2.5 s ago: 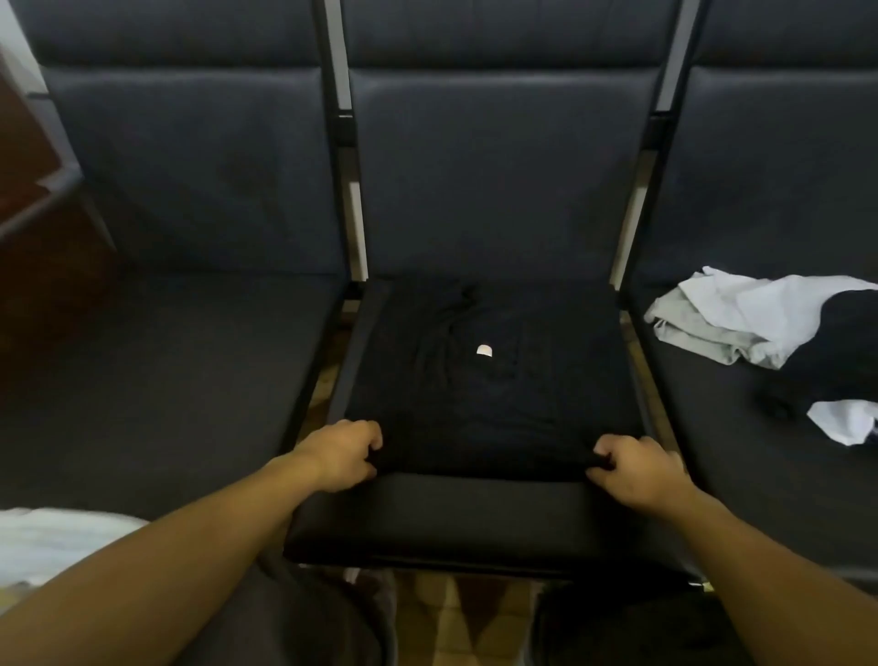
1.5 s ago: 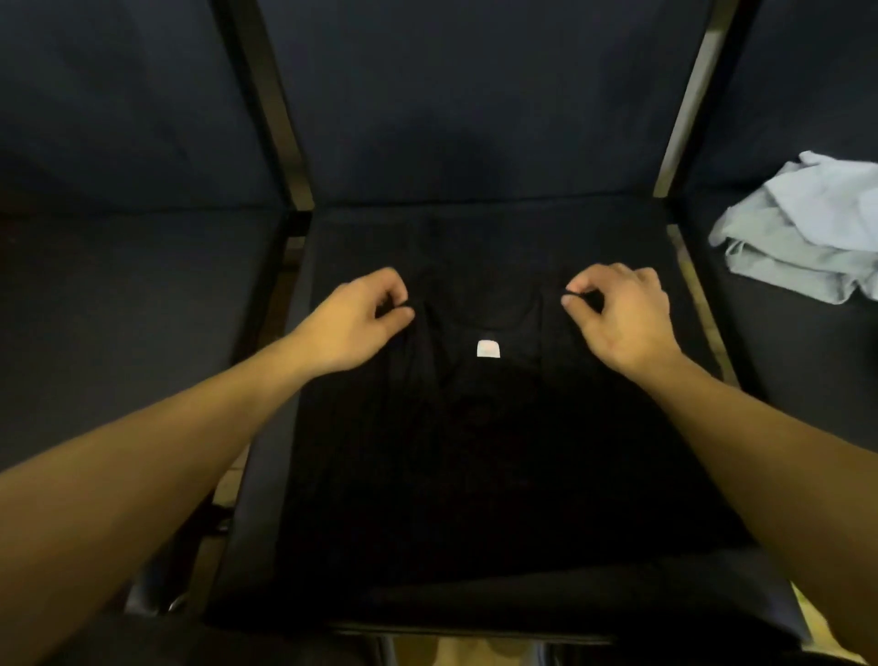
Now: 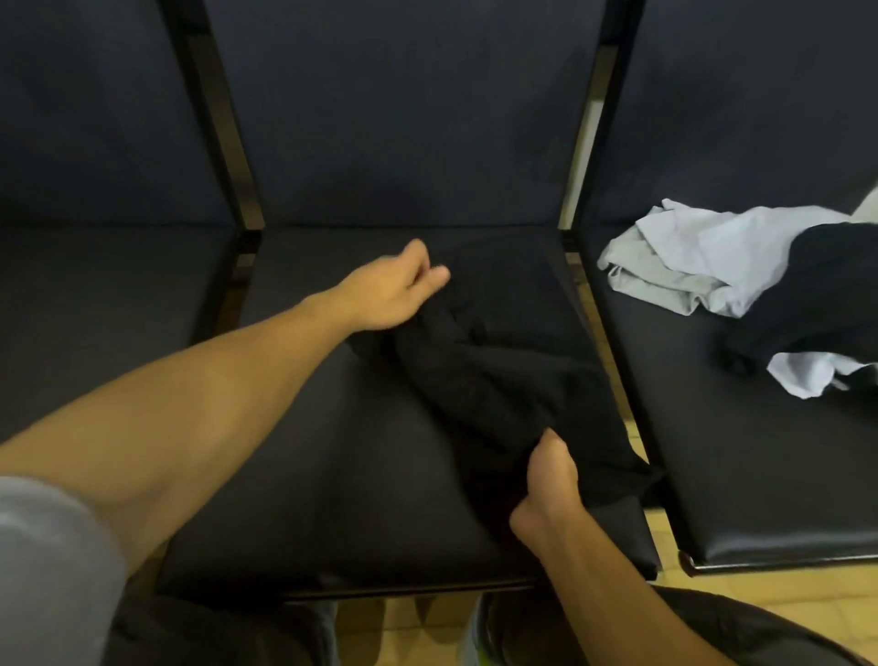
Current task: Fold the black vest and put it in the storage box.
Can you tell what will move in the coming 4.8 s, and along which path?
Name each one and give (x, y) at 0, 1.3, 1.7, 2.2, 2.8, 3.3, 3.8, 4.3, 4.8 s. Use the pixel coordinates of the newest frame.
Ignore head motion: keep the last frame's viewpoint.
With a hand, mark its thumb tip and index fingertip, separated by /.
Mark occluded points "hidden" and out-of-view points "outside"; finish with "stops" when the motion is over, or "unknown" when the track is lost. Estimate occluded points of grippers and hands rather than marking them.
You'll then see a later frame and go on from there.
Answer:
black vest: (508, 378) (412, 414) (414, 411) (414, 406) (415, 406) (418, 401) (423, 399) (421, 392) (419, 387)
left hand: (445, 276)/(419, 281) (260, 408)/(276, 372) (262, 365)/(257, 381) (250, 303)/(251, 303) (285, 322)/(270, 305) (251, 310)/(257, 302) (312, 323)/(312, 322) (315, 276)/(318, 255) (396, 393)/(380, 334)
right hand: (526, 423)/(507, 418) (510, 350)/(510, 359) (526, 347)/(526, 354) (550, 334)/(552, 334) (557, 311)/(553, 332) (569, 323)/(563, 328) (564, 307)/(553, 325) (570, 302)/(576, 309) (456, 398)/(455, 354)

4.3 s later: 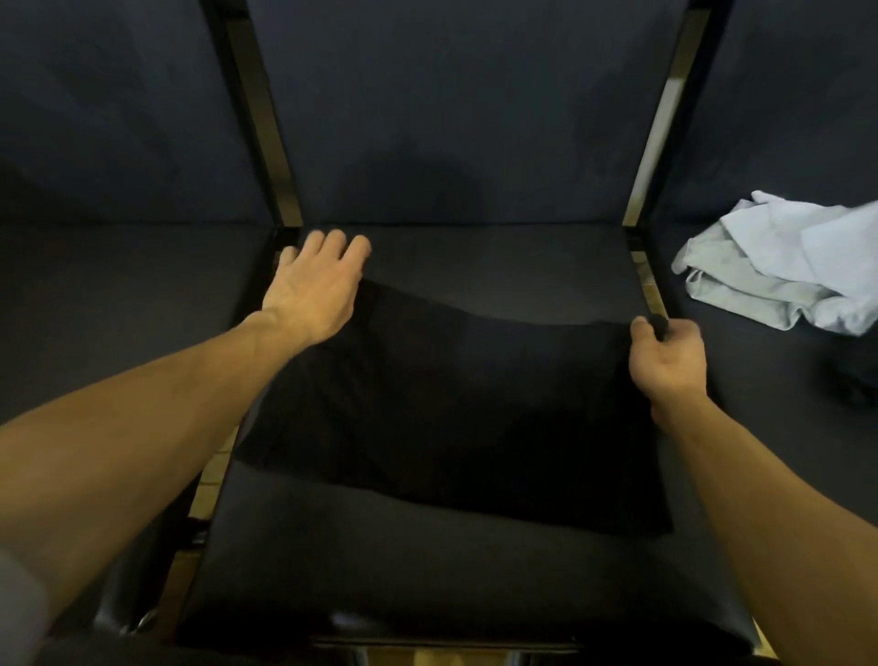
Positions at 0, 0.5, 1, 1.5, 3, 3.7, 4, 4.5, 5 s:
black vest: (466, 409) (465, 406) (468, 443) (460, 473) (405, 411) (324, 468) hidden hidden outside
left hand: (354, 279)/(358, 255) (441, 414)/(423, 344) (501, 659)/(490, 493) (440, 461)/(470, 471) (339, 405)/(329, 385) (256, 404)/(237, 321) outside unknown
right hand: (643, 313)/(649, 321) (507, 421)/(506, 369) (506, 504)/(534, 440) (514, 437)/(476, 444) (465, 305)/(474, 341) (429, 362)/(454, 281) (37, 455)/outside outside outside

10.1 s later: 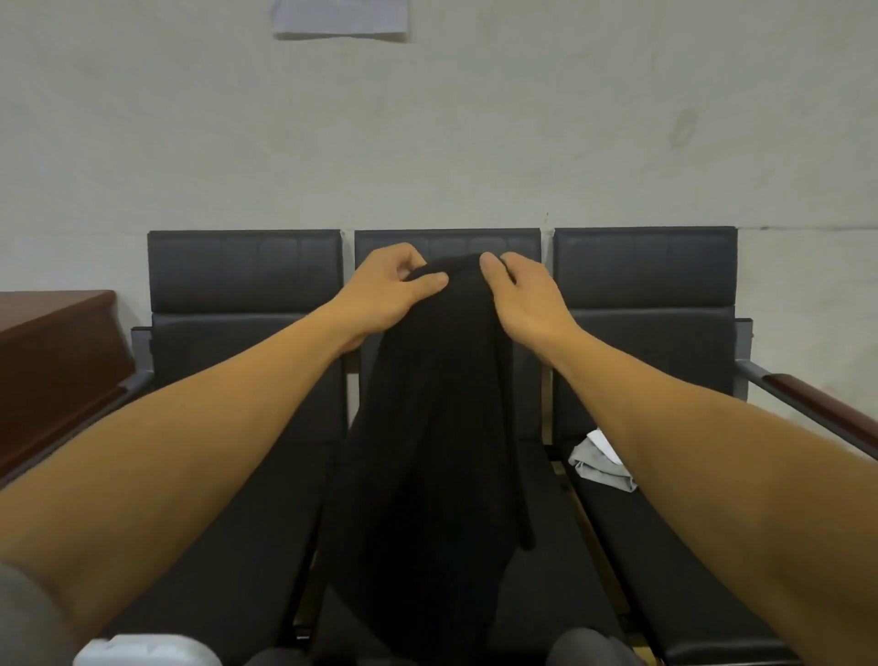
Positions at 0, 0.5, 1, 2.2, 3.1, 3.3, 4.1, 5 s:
black vest: (432, 453) (438, 437) (459, 427) (426, 484) (432, 413) (448, 330) (488, 485) (487, 524)
left hand: (445, 276)/(432, 283) (412, 302)/(387, 314) (349, 321)/(349, 324) (356, 295)/(370, 309) (391, 291)/(382, 302) (364, 221)/(360, 236) (470, 605)/(476, 591) (399, 592)/(391, 573)
right hand: (484, 253)/(494, 292) (488, 349)/(484, 344) (497, 344)/(523, 343) (466, 369)/(454, 362) (481, 352)/(481, 351) (501, 267)/(506, 267) (522, 574)/(507, 541) (499, 601)/(492, 583)

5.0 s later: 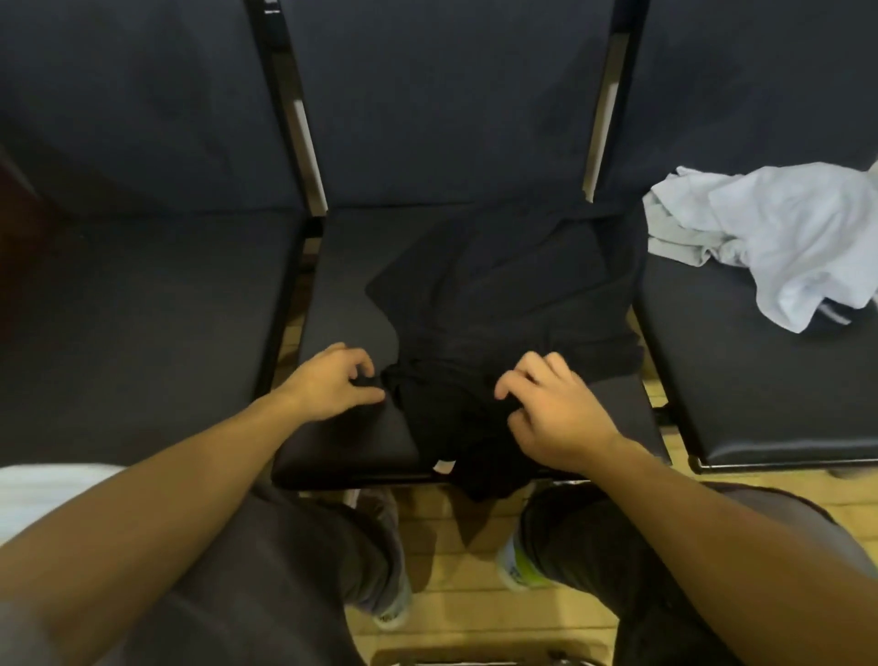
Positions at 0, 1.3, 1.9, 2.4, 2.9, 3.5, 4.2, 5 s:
black vest: (501, 330) (520, 303) (460, 340) (453, 336) (464, 331) (470, 316) (469, 330) (473, 349)
left hand: (383, 395)/(373, 372) (438, 348)/(426, 311) (392, 418)/(384, 374) (399, 288)/(400, 285) (440, 307)/(420, 323) (422, 263)/(402, 261) (367, 438)/(354, 435) (387, 278)/(378, 254)
right hand: (510, 413)/(501, 390) (561, 348)/(564, 337) (548, 384)/(568, 386) (491, 299)/(493, 296) (520, 307)/(521, 303) (536, 282)/(532, 284) (551, 379)/(567, 326) (515, 287)/(511, 266)

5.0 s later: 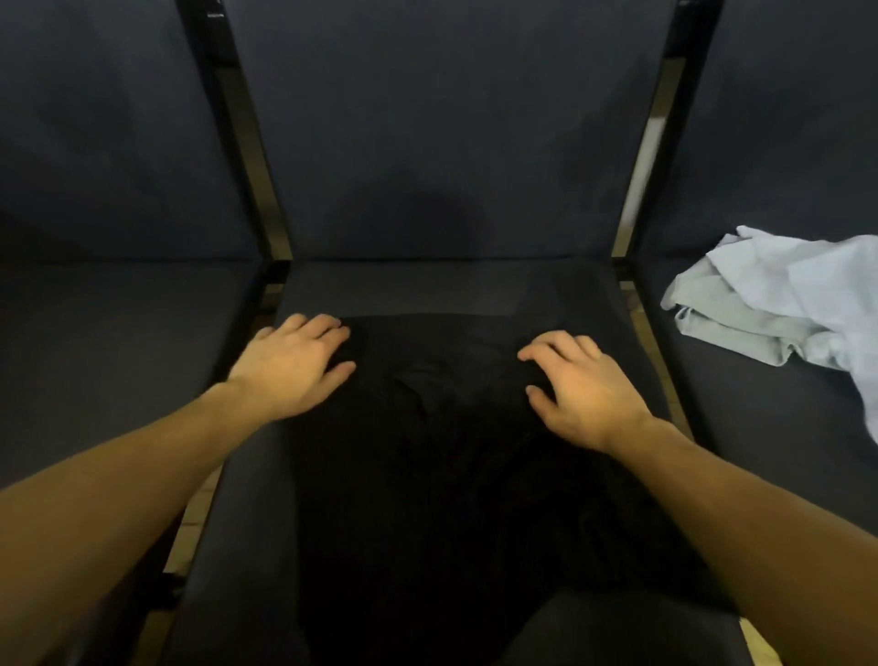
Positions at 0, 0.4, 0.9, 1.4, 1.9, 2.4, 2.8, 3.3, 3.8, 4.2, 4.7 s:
black vest: (466, 467) (453, 449) (467, 441) (451, 484) (442, 471) (436, 486) (446, 492) (438, 525) (454, 470) (461, 468) (473, 472)
left hand: (355, 363)/(349, 326) (338, 351)/(312, 318) (285, 346)/(281, 349) (301, 267)/(316, 248) (338, 498)/(326, 446) (290, 384)/(274, 389) (266, 405)/(275, 392) (255, 440)/(272, 435) (309, 390)/(298, 345) (413, 485)/(401, 404) (386, 560)/(405, 417)
right hand: (527, 384)/(521, 351) (508, 389)/(508, 331) outside/(400, 596) (605, 547)/(590, 522) (626, 423)/(609, 410) (613, 415)/(599, 409) (650, 449)/(632, 428) (650, 520)/(603, 493) (658, 440)/(653, 430) (505, 481)/(492, 434) (580, 500)/(606, 431)

